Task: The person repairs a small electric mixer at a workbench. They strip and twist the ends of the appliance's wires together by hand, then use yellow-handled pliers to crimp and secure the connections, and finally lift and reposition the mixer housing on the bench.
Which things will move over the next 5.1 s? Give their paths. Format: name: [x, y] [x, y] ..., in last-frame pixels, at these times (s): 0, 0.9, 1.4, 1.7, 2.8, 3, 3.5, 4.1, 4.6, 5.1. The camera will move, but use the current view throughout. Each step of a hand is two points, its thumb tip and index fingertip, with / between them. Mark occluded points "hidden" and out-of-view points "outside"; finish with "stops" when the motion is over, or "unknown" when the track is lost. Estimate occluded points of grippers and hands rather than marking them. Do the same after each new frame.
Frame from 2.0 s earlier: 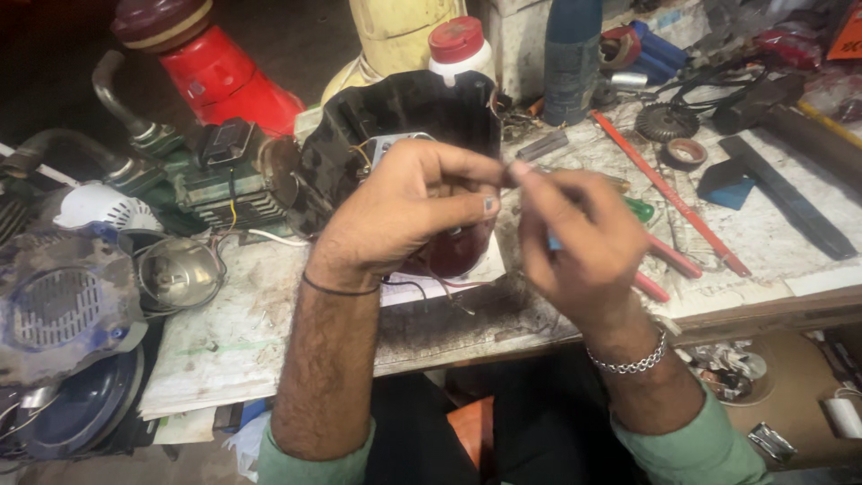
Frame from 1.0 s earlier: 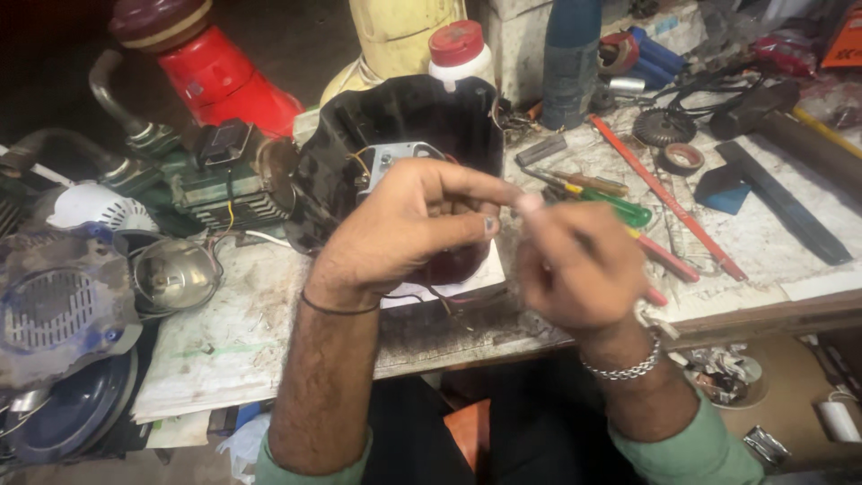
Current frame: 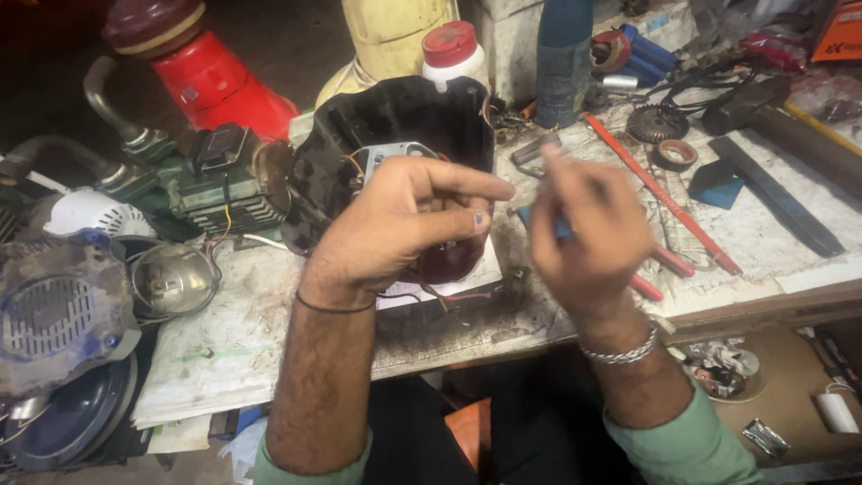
small metal blade: [548, 151] [508, 173] [508, 190] [527, 166] [510, 228] [502, 227] [510, 209] [511, 203] [511, 198] hidden
left hand: [484, 219]/[505, 193] [487, 206]/[498, 188] [488, 213]/[493, 188] [486, 212]/[489, 199] [490, 199]/[491, 196] [490, 208]/[495, 201] [494, 210]/[494, 199] [487, 197]/[486, 191] [494, 207]/[495, 199] [496, 211]/[496, 201]
right hand: [540, 190]/[541, 166] [510, 215]/[516, 149] [507, 213]/[506, 163] [558, 200]/[536, 156] [525, 229]/[526, 168] [518, 224]/[513, 184] [525, 217]/[519, 200] [569, 210]/[578, 142] [521, 215]/[517, 187] [602, 179]/[607, 169]

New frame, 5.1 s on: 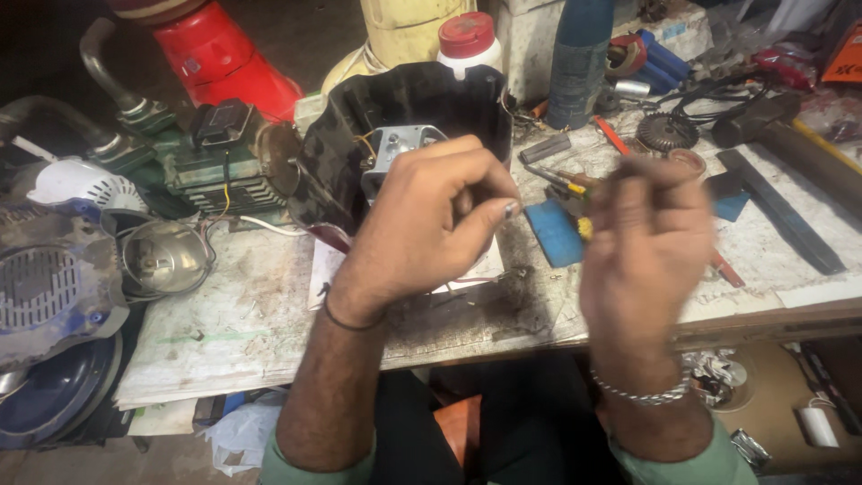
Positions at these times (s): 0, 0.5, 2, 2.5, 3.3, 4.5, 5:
small metal blade: hidden hidden [557, 189] [539, 159] [530, 196] [548, 209] hidden
thin mixer lead wires: [517, 206] [514, 200] [517, 205] [514, 208] [521, 214] [525, 223] [520, 213]
left hand: [507, 207]/[507, 197] [503, 201]/[503, 194] [507, 208]/[509, 198] [502, 209]/[509, 198] [509, 217]/[510, 208] [516, 224]/[514, 217] [509, 213]/[516, 204]
right hand: [615, 182]/[620, 173] [528, 219]/[526, 162] [582, 189]/[578, 167] [571, 189]/[546, 141] [532, 209]/[523, 158] [557, 220]/[544, 193] [724, 189]/[691, 151]

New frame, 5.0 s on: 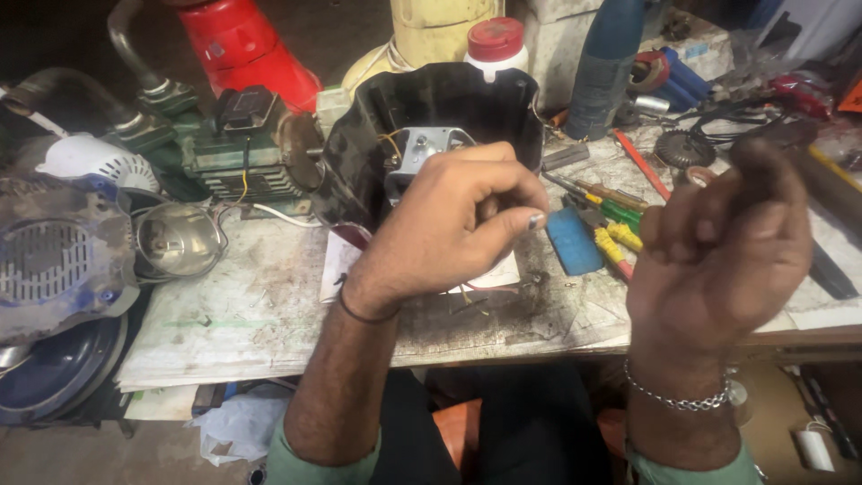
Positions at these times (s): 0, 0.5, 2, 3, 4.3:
thin mixer lead wires: [543, 218] [547, 216] [543, 223] [525, 227] [532, 210]
right hand: [751, 208]/[718, 168] [635, 185]/[635, 174] [537, 233]/[545, 179] [516, 262]/[530, 212] [524, 229]/[535, 174]

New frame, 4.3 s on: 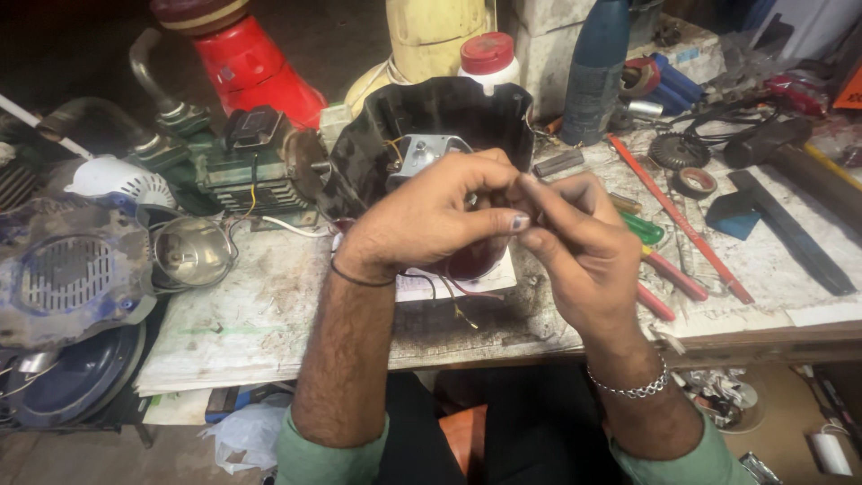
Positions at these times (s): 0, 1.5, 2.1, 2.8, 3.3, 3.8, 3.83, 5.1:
small metal blade: hidden [542, 188] [618, 135] hidden hidden [545, 165] [542, 166] [608, 144]
thin mixer lead wires: [524, 214] [539, 193] [540, 189] [515, 218] [516, 224] [529, 182] stops
left hand: [524, 225]/[524, 216] [532, 223]/[521, 217] [536, 214]/[527, 202] [514, 234]/[524, 222] [520, 235]/[527, 228] [521, 195]/[521, 182] [524, 196]/[522, 183] [529, 203]/[525, 192]
right hand: [518, 233]/[526, 180] [564, 191]/[519, 195] [657, 159]/[612, 134] [507, 253]/[515, 200] [523, 261]/[523, 218] [563, 188]/[538, 153] [564, 189]/[535, 157] [642, 167]/[597, 141]

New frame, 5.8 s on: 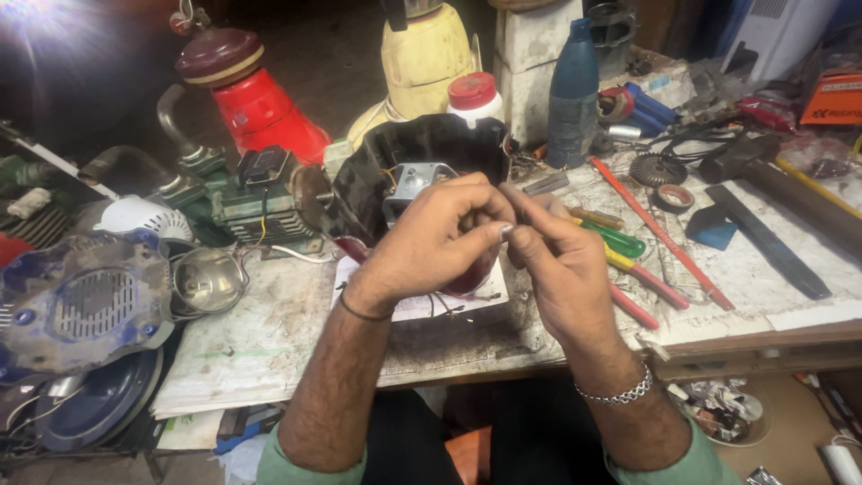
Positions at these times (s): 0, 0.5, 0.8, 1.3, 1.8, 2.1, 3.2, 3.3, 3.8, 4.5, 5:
small metal blade: [531, 189] [536, 197] [568, 177] [563, 173] [559, 169] [556, 167] [532, 239] [529, 246] [560, 222] [535, 238] [545, 221]
thin mixer lead wires: [510, 229] [511, 231] [510, 237] [500, 253] [512, 257] [509, 236] [509, 251] [507, 253] [506, 247] [510, 209] [509, 211]
left hand: [501, 231]/[502, 228] [503, 231]/[503, 231] [507, 241]/[505, 243] [503, 265]/[511, 260] [510, 259]/[513, 261] [505, 239]/[505, 241] [507, 253]/[500, 262] [505, 255]/[503, 263] [504, 246]/[506, 249] [505, 211]/[500, 206] [501, 215]/[498, 210]
right hand: [512, 232]/[506, 192] [555, 221]/[543, 185] [561, 253]/[566, 177] [502, 285]/[496, 239] [552, 281]/[551, 240] [563, 219]/[559, 167] [517, 281]/[501, 218] [531, 276]/[507, 212] [571, 227]/[578, 203] [549, 239]/[541, 223] [555, 231]/[547, 213]

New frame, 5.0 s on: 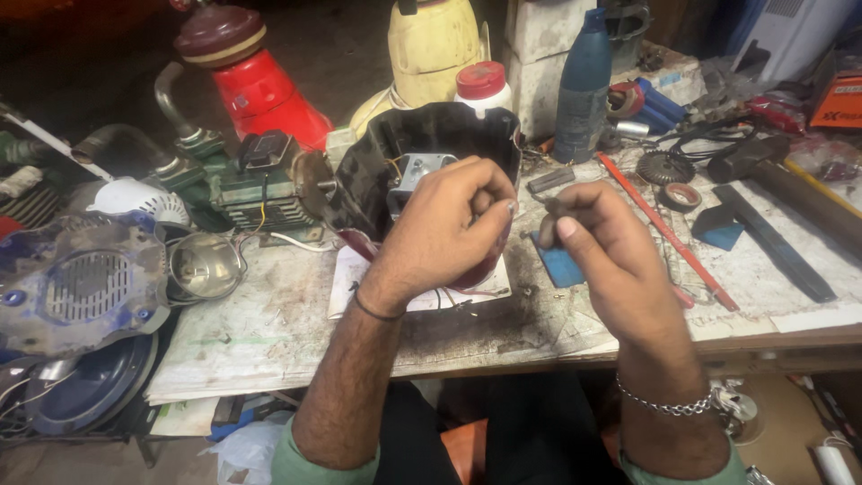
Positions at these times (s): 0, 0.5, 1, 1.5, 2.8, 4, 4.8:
small metal blade: [551, 216] [577, 228] [602, 188] [545, 247] [528, 209] [528, 208] [587, 167]
left hand: [508, 208]/[504, 204] [505, 208]/[504, 204] [504, 205]/[503, 204] [514, 211]/[505, 203] [516, 231]/[514, 225] [518, 234]/[509, 235] [511, 201]/[513, 192]
right hand: [562, 227]/[554, 208] [590, 230]/[588, 211] [597, 207]/[606, 183] [559, 223]/[548, 234] [540, 217]/[528, 216] [542, 218]/[522, 211] [610, 175]/[591, 176]

